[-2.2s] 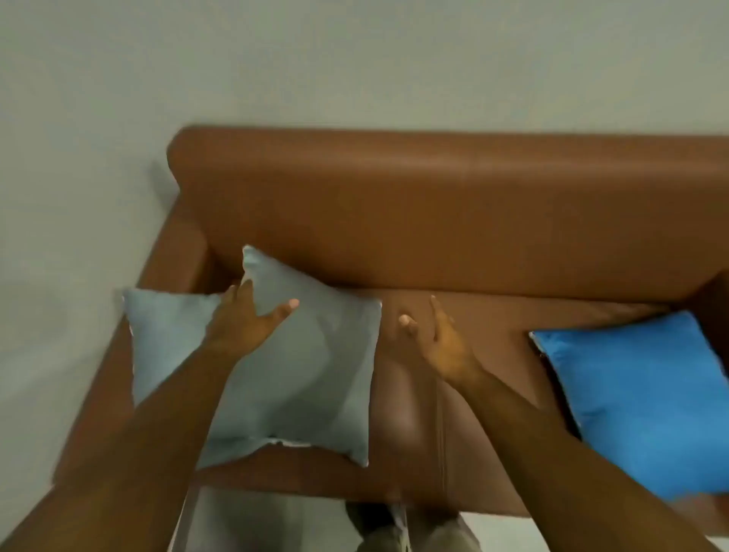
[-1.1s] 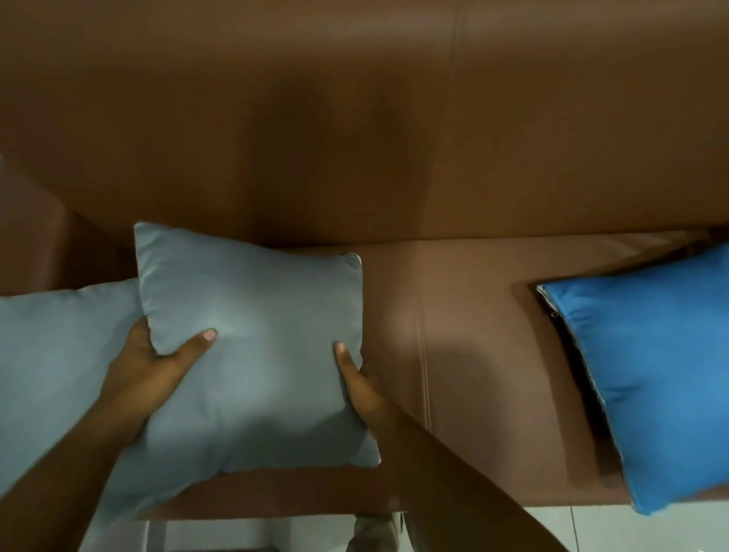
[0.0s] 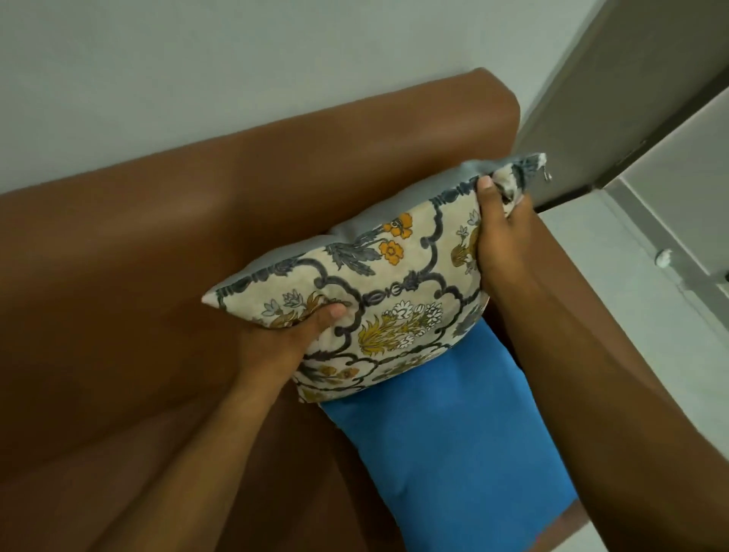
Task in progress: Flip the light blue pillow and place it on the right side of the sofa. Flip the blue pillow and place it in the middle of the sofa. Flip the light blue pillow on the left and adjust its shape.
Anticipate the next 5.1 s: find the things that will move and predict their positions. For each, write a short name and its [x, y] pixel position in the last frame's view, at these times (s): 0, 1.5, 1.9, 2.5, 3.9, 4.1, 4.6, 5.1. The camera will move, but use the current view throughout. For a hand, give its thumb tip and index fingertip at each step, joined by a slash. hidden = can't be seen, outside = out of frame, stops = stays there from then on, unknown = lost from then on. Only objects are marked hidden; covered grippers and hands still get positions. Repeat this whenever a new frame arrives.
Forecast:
light blue pillow with cream floral side: [387, 290] [399, 319] stops
blue pillow with navy patterned side: [456, 438] [414, 535] [235, 542] [115, 434] [58, 453] stops
right hand: [485, 187]/[489, 184] [525, 483]/[497, 511] outside/[313, 506] [190, 308]/[209, 329] outside outside outside outside

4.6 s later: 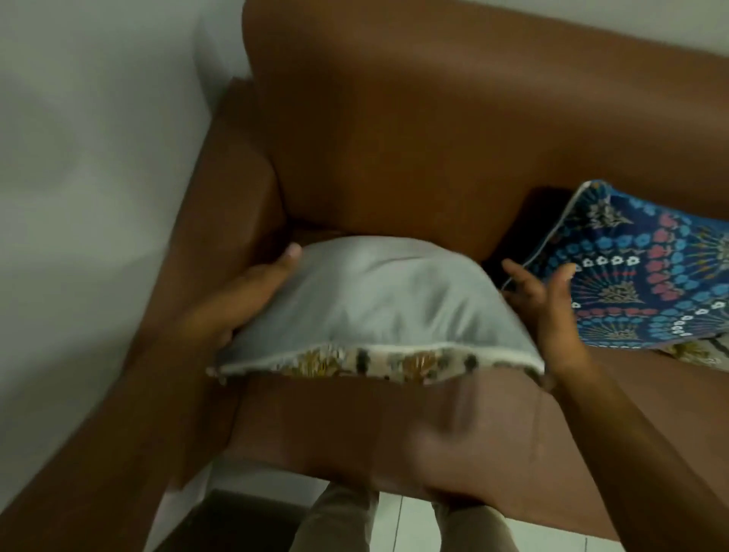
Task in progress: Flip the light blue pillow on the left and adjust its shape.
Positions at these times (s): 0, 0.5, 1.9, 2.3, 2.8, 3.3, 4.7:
light blue pillow with cream floral side: [382, 313] [384, 209] [334, 171] [319, 176] [314, 182] [319, 185] [310, 191]
left hand: [303, 243]/[282, 261] [335, 132]/[290, 129] [302, 193]/[248, 116] [284, 192]/[241, 167] [255, 200]/[207, 196] [268, 206]/[199, 158] [299, 196]/[220, 152]
right hand: [575, 277]/[494, 259] [491, 168]/[511, 167] [377, 109]/[403, 125] [373, 166]/[395, 176] [398, 150]/[414, 174] [378, 147]/[405, 116] [337, 162]/[363, 122]

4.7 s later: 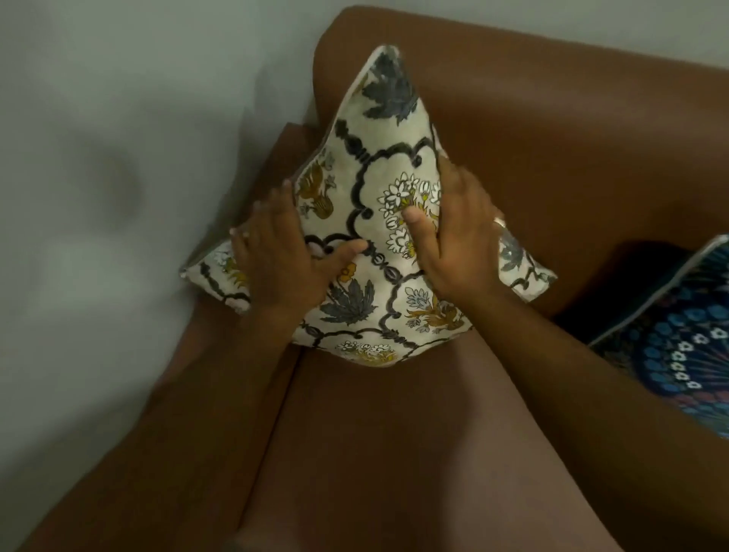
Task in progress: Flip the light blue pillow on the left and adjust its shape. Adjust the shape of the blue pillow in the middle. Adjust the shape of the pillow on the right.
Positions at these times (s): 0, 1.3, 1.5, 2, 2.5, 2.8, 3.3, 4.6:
blue pillow with navy patterned side: [678, 336] [678, 336] [678, 336] [707, 342] [722, 286] [680, 304] [715, 303] [638, 311]
light blue pillow with cream floral side: [364, 233] [351, 254] stops
left hand: [364, 237]/[276, 188] [426, 303]/[334, 229] [659, 395]/[577, 287] outside outside/[665, 277] outside/[612, 283] outside/[646, 273] outside
right hand: [414, 200]/[438, 160] [522, 225]/[540, 176] outside outside outside outside outside outside

